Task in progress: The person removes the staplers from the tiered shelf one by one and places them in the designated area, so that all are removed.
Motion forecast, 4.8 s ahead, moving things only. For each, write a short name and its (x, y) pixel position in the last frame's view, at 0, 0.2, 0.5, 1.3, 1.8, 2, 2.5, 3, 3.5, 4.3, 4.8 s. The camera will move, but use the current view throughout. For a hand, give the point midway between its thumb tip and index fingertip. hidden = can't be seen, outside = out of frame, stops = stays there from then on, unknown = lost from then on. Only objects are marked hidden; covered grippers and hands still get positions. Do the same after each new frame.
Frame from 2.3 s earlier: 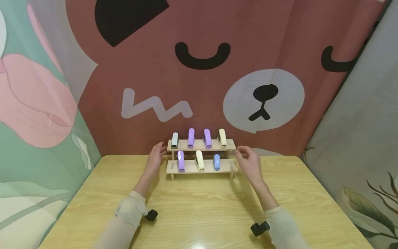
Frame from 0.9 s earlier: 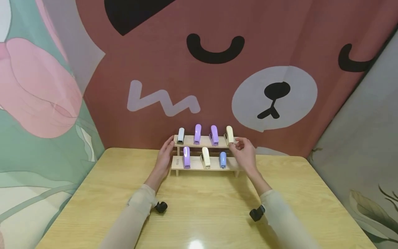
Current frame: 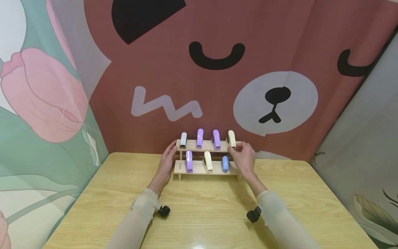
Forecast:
cream stapler: (231, 139) (231, 139) (231, 139) (238, 139) (247, 141) (251, 142) (264, 147) (277, 152) (288, 159) (298, 164) (297, 165)
right hand: (233, 148) (233, 148) (234, 147) (240, 147) (249, 149) (254, 150) (266, 155) (279, 160) (292, 166) (304, 171) (302, 174)

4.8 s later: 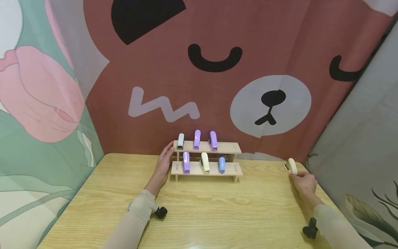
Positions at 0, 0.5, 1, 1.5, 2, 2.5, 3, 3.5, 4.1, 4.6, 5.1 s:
right hand: (296, 174) (298, 175) (300, 170) (293, 161) (282, 160) (270, 160) (255, 161) (242, 158) (231, 153) (221, 150) (216, 148)

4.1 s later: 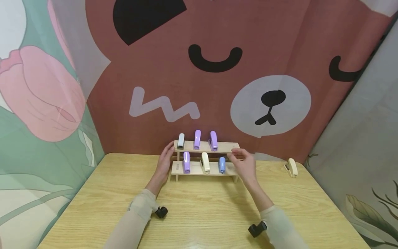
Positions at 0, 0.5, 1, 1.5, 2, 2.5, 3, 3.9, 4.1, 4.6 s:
purple stapler: (214, 140) (214, 140) (213, 140) (213, 140) (215, 140) (217, 138) (223, 138) (244, 144) (249, 144) (257, 148)
right hand: (231, 153) (221, 150) (216, 148) (215, 148) (216, 147) (218, 145) (224, 145) (247, 151) (251, 152) (260, 155)

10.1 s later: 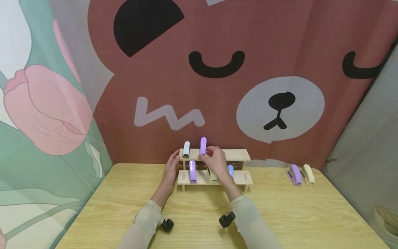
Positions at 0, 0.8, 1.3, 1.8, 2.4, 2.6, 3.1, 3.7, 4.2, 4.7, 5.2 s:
purple stapler: (203, 147) (203, 146) (205, 145) (208, 145) (211, 145) (214, 145) (225, 147) (242, 148) (263, 153) (274, 161) (279, 167)
right hand: (204, 153) (204, 153) (205, 152) (209, 151) (212, 151) (216, 151) (227, 153) (245, 154) (265, 160) (276, 167) (280, 174)

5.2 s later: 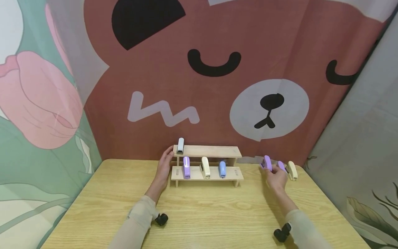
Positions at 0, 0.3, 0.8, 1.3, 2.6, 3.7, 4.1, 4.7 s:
right hand: (268, 170) (270, 172) (269, 176) (270, 176) (255, 160) (225, 157) (216, 156) (203, 157)

